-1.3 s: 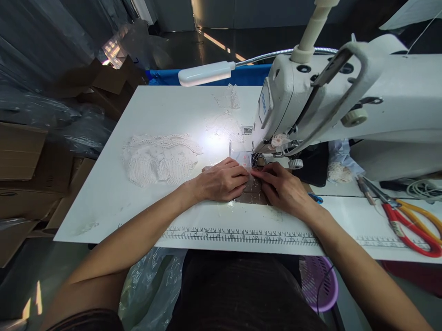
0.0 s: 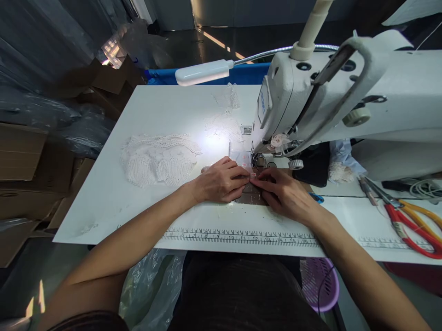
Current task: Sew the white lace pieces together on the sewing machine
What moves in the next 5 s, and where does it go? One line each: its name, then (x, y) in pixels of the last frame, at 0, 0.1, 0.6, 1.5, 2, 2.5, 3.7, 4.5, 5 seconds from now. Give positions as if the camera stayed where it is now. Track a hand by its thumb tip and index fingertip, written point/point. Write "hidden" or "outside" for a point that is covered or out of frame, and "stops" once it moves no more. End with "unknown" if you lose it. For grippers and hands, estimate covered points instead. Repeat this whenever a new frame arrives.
sheer white lace piece: (249, 175) (250, 174) (249, 171) (250, 170) (251, 170) (251, 169) (251, 170) (251, 166) (250, 162)
left hand: (244, 187)/(249, 185) (244, 188)/(249, 185) (247, 168)/(249, 168) (248, 169)/(252, 164) (250, 170)/(253, 164) (251, 170)/(252, 164) (248, 184)/(249, 183) (247, 179)/(250, 174) (249, 178)/(251, 168)
right hand: (264, 190)/(250, 183) (264, 190)/(250, 183) (265, 189)/(249, 183) (264, 188)/(249, 178) (263, 188)/(249, 177) (265, 188)/(249, 179) (264, 186)/(251, 178) (262, 182)/(253, 172) (266, 177)/(258, 167)

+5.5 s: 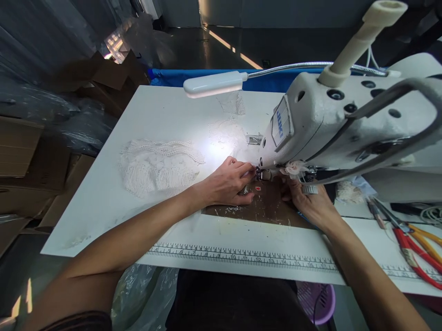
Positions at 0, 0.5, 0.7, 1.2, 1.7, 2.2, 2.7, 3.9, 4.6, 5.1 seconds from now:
sheer white lace piece: (253, 175) (249, 175) (247, 175) (243, 174) (237, 176) (234, 187) (230, 201) (222, 205) (240, 201) (261, 207)
blue thread snips: (324, 221) (324, 221) (299, 212) (280, 207) (256, 185) (264, 189) (263, 213) (244, 216) (276, 223) (326, 232)
left hand: (256, 194)/(257, 178) (255, 195)/(258, 176) (255, 196)/(252, 173) (242, 185)/(235, 182) (228, 185)/(229, 187) (237, 180)/(231, 170) (243, 217)/(238, 208) (238, 225)/(238, 193) (257, 226)/(255, 193) (195, 246)/(201, 236)
right hand: (286, 180)/(283, 189) (303, 207)/(295, 195) (302, 224)/(300, 208) (284, 217)/(282, 218) (259, 194)/(258, 180) (268, 199)/(266, 186) (268, 212)/(265, 229) (247, 218)/(242, 225) (258, 230)/(264, 219) unknown

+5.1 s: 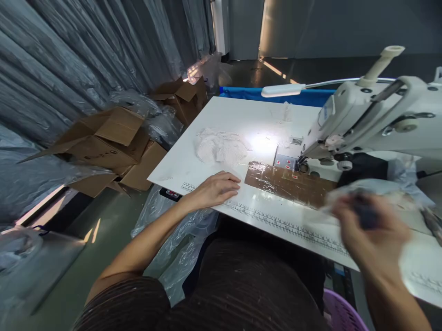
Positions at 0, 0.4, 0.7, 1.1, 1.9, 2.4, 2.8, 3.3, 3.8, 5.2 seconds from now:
sheer white lace piece: (295, 181) (310, 188) (310, 188) (307, 187) (308, 187) (313, 186) (327, 187) (310, 190) (289, 185) (287, 186)
sheer white lace piece: hidden (283, 180) (271, 177) (265, 173) (265, 170) (274, 171) (262, 167) stops
blue thread snips: (355, 209) (399, 229) (414, 247) (414, 247) (414, 247) (414, 247) (414, 247) (414, 247) (414, 247) (306, 201)
left hand: (238, 194)/(242, 191) (273, 184)/(275, 175) (261, 181)/(253, 169) (263, 167)/(257, 161) (261, 176)/(263, 159) (267, 171)/(274, 167) (296, 186)/(315, 190) (305, 176)/(295, 169) (304, 170)/(298, 156) (301, 187)/(300, 178)

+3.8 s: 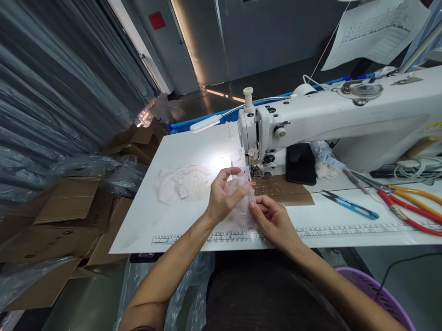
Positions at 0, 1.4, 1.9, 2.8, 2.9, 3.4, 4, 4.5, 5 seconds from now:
blue thread snips: (352, 206) (265, 207) (264, 207) (267, 208) (267, 208) (265, 207) (265, 204) (264, 204) (262, 200)
left hand: (246, 185)/(241, 172) (255, 196)/(252, 188) (254, 195)/(253, 187) (257, 196)/(249, 184) (256, 196)/(249, 184) (256, 196)/(250, 185) (258, 200)/(255, 188) (258, 196)/(255, 187) (257, 196)/(255, 188)
right hand: (249, 205)/(249, 210) (269, 204)/(259, 213) (268, 203)/(258, 212) (272, 204)/(261, 214) (271, 205)/(260, 215) (269, 205)/(258, 215) (270, 200)/(258, 211) (269, 198)/(258, 212) (265, 198)/(261, 214)

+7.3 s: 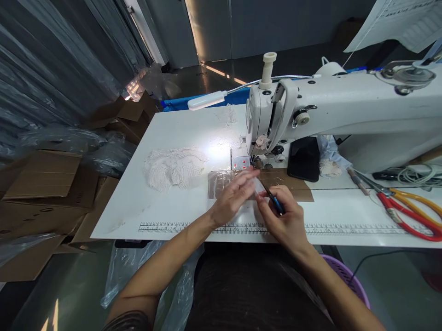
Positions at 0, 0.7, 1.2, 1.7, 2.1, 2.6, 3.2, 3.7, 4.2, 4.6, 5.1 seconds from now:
sheer white lace piece: (251, 193) (259, 202) (244, 190) (242, 194) (238, 193) (238, 193) (240, 197) (239, 197) (241, 197) (243, 199) (244, 199)
blue thread snips: (274, 200) (289, 190) (274, 197) (272, 204) (268, 208) (264, 207) (265, 205) (264, 204) (263, 203) (261, 200) (261, 200)
left hand: (254, 185)/(265, 179) (256, 212)/(260, 204) (259, 190)/(241, 180) (255, 190)/(252, 180) (253, 193)/(250, 183) (252, 192)/(250, 183) (255, 195)/(254, 185) (256, 193)/(255, 188) (256, 195)/(254, 185) (257, 197)/(255, 185) (258, 198)/(257, 187)
right hand: (260, 199)/(260, 199) (275, 193)/(271, 199) (258, 200)/(256, 209) (256, 204)/(256, 207) (274, 202)/(256, 212) (269, 201)/(252, 212) (271, 197)/(255, 213) (271, 197)/(252, 211) (269, 198)/(254, 214) stops

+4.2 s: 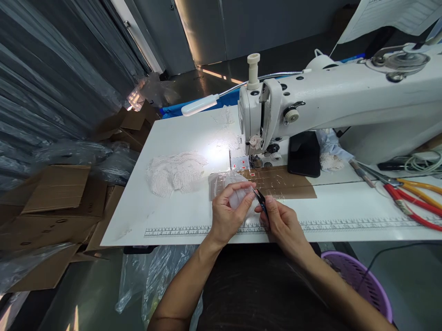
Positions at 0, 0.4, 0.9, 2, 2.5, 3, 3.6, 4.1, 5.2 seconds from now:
sheer white lace piece: (240, 198) (242, 200) (243, 200) (243, 201) (245, 198) (246, 197) (268, 204) (253, 219) (250, 202)
blue thread snips: (262, 202) (260, 200) (260, 199) (275, 198) (266, 196) (264, 196) (367, 188) stops
left hand: (255, 195)/(252, 185) (256, 196)/(253, 185) (257, 198)/(255, 187) (259, 193)/(255, 189) (259, 192)/(254, 188) (261, 191)/(255, 188) (265, 192)/(264, 189) (250, 200)/(260, 198) (244, 199)/(235, 183)
right hand: (267, 197)/(255, 214) (265, 198)/(258, 217) (265, 198)/(258, 216) (283, 192)/(269, 209) (269, 196)/(263, 207) (266, 197)/(266, 210) (316, 191)/(303, 187) (255, 209)/(247, 210) (253, 205)/(252, 193)

